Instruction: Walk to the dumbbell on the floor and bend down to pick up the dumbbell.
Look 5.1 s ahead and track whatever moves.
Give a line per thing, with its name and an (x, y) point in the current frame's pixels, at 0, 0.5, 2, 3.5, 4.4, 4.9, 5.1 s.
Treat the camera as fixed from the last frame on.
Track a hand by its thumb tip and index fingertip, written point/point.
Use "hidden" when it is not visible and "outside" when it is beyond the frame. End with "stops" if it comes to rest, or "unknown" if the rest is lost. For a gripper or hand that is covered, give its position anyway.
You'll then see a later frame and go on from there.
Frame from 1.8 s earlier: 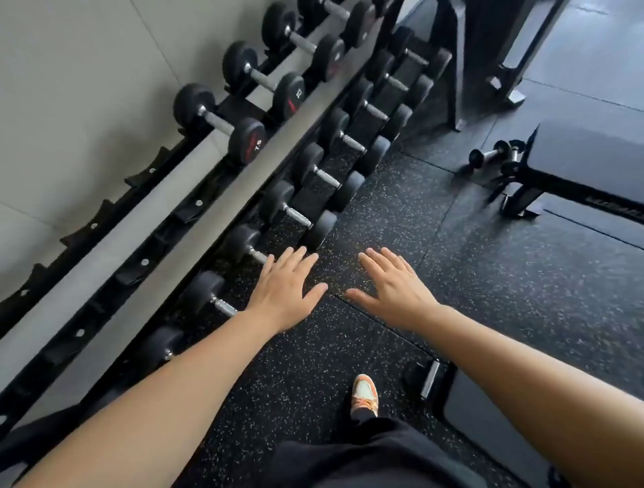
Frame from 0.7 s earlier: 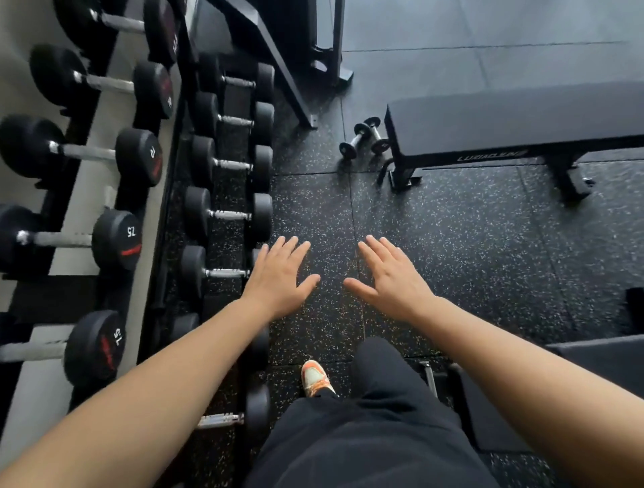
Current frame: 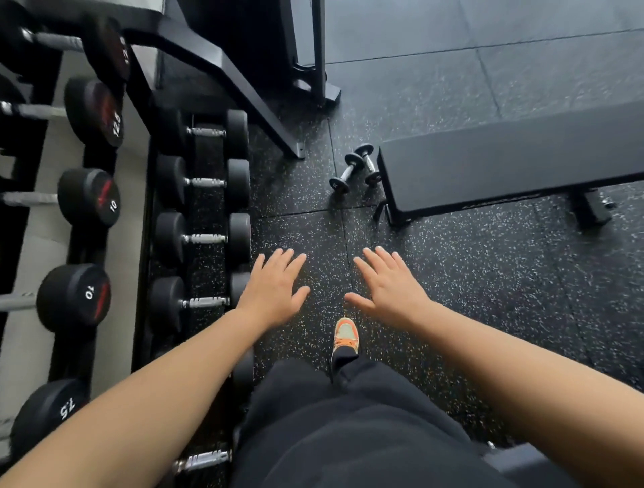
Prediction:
thin-headed black 2.5 dumbbell: (347, 173) (347, 173) (347, 173) (348, 175) (330, 174) stops
left hand: (307, 285)/(301, 251) (301, 199)/(300, 174) (336, 134)/(339, 124) (355, 169)/(350, 174) (333, 166)/(329, 170) stops
right hand: (345, 291)/(357, 254) (331, 205)/(344, 181) (347, 136)/(355, 127) (364, 170)/(371, 167) (361, 158)/(368, 163) (357, 163)/(362, 165) (356, 162)/(359, 165)

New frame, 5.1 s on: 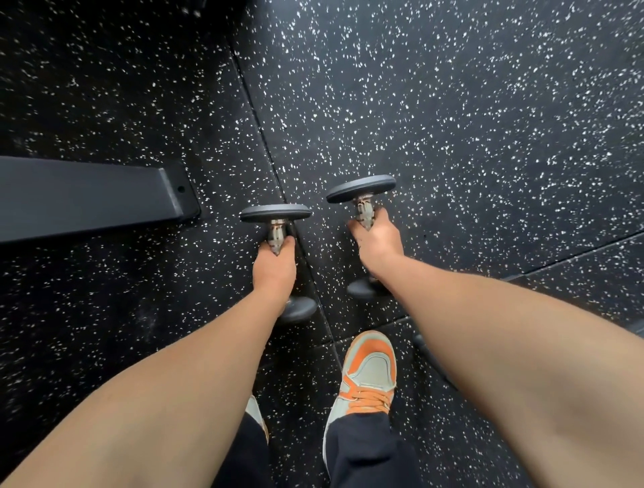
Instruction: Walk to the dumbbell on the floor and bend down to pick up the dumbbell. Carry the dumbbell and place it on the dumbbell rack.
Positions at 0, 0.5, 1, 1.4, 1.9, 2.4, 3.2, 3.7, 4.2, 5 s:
thin-headed black 2.5 dumbbell: (283, 260) (234, 277) hidden hidden hidden hidden hidden hidden hidden hidden
thin-headed black 2.5 dumbbell: (369, 236) (370, 256) hidden hidden hidden hidden hidden hidden hidden hidden
left hand: (289, 234)/(287, 245) (240, 236)/(244, 256) unknown
right hand: (354, 219)/(364, 224) (343, 228)/(357, 235) unknown

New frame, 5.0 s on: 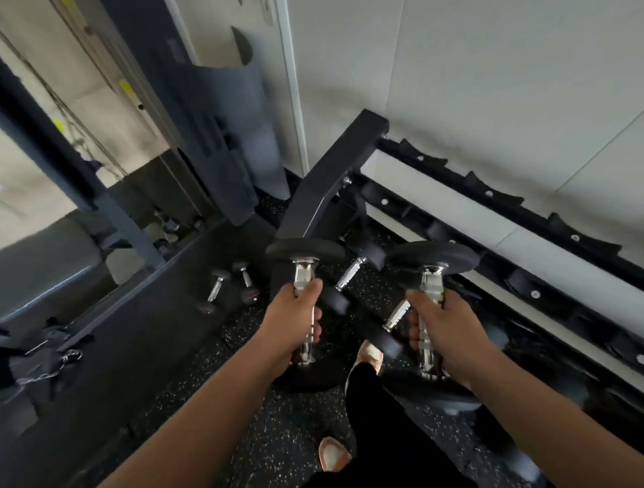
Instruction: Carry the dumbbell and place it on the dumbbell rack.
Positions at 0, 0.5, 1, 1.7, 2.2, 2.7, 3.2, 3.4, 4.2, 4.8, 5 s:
thin-headed black 2.5 dumbbell: (305, 314) (362, 202) (388, 168) (402, 165) (406, 170) (407, 172) (407, 173) (406, 172) (407, 172) (406, 166) (406, 166)
thin-headed black 2.5 dumbbell: (431, 324) (457, 246) (470, 220) (466, 211) (475, 219) (477, 219) (478, 220) (478, 222) (477, 222) (483, 217) (483, 217)
left hand: (317, 280)/(318, 292) (379, 185)/(374, 199) (406, 156)/(399, 167) (418, 157)/(413, 164) (421, 162)/(417, 169) (422, 164)/(414, 171) (422, 165)/(410, 170) (422, 164)/(411, 169) (422, 163)/(411, 168) (420, 149)/(402, 154) (408, 147)/(391, 151)
right hand: (407, 290)/(410, 303) (446, 210)/(447, 223) (465, 184)/(462, 199) (466, 177)/(463, 190) (476, 184)/(473, 201) (477, 191)/(479, 199) (477, 192)/(480, 200) (477, 194)/(481, 201) (479, 191)/(484, 205) (471, 185)/(488, 187) (458, 180)/(474, 180)

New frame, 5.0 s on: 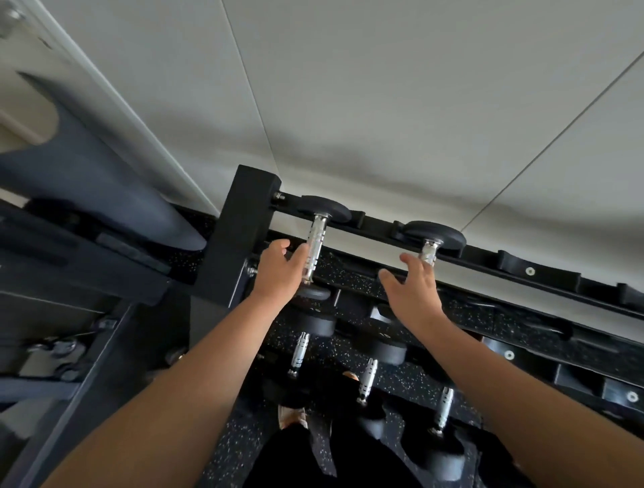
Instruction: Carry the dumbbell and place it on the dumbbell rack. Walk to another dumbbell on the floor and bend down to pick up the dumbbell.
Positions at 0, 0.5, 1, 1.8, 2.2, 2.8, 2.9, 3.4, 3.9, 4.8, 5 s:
thick-headed black dumbbell: hidden (155, 397) (155, 397) (155, 397) (155, 397) (155, 397) (155, 397) (155, 397) (158, 398) (155, 400) (141, 407)
thick-headed black dumbbell: hidden (187, 369) (187, 369) (187, 369) (187, 369) (187, 369) (187, 369) (187, 369) (194, 369) (191, 377) (182, 381)
left hand: (305, 244)/(287, 240) (212, 298)/(199, 288) (78, 466)/(68, 441) outside outside (95, 426)/(97, 409) (113, 418)/(114, 403) (156, 396)/(145, 389) (161, 380)/(161, 388) (156, 382)/(156, 389) (142, 387)/(143, 394)
right hand: (383, 269)/(401, 252) (294, 290)/(305, 269) (159, 412)/(177, 362) outside (35, 485)/(43, 441) (126, 407)/(133, 383) (139, 399)/(145, 377) (172, 384)/(186, 363) (181, 370)/(188, 368) (181, 377)/(183, 376) (172, 380)/(173, 381)

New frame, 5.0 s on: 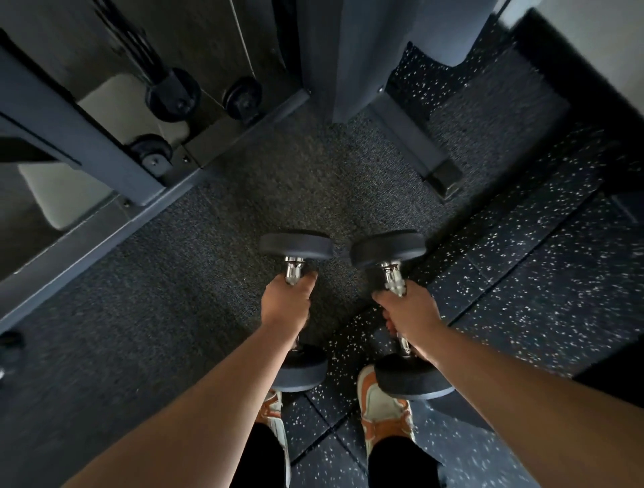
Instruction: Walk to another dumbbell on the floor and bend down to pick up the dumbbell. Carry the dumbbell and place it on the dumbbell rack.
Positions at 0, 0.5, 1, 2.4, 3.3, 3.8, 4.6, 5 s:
thick-headed black dumbbell: (294, 309) (318, 454) hidden hidden hidden hidden hidden hidden
thick-headed black dumbbell: (401, 311) outside hidden hidden hidden hidden hidden hidden
left hand: (313, 273)/(306, 287) (383, 356)/(357, 389) unknown
right hand: (375, 295)/(382, 300) (610, 386)/(634, 403) unknown

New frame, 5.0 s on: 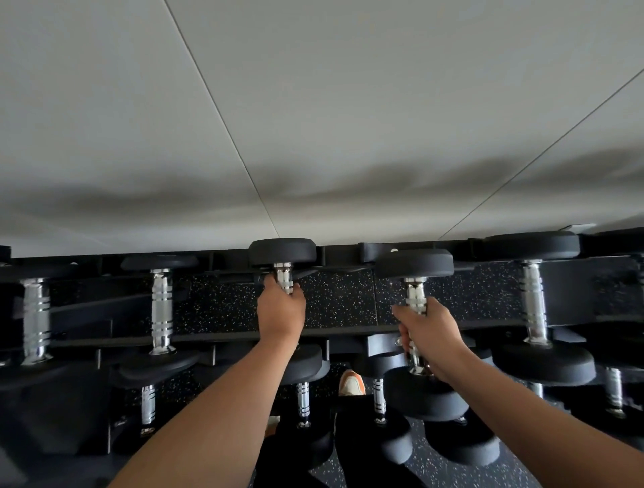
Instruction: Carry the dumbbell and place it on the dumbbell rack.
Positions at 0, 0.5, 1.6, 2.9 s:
thick-headed black dumbbell: (287, 307) (287, 305) (285, 306) (278, 325)
thick-headed black dumbbell: (419, 328) (405, 307) (405, 306) (405, 329)
left hand: (293, 285)/(285, 285) (293, 284)/(279, 284) (303, 279)/(282, 283) (284, 335)/(262, 318)
right hand: (396, 308)/(402, 316) (386, 287)/(393, 293) (383, 284)/(400, 288) (374, 335)/(399, 307)

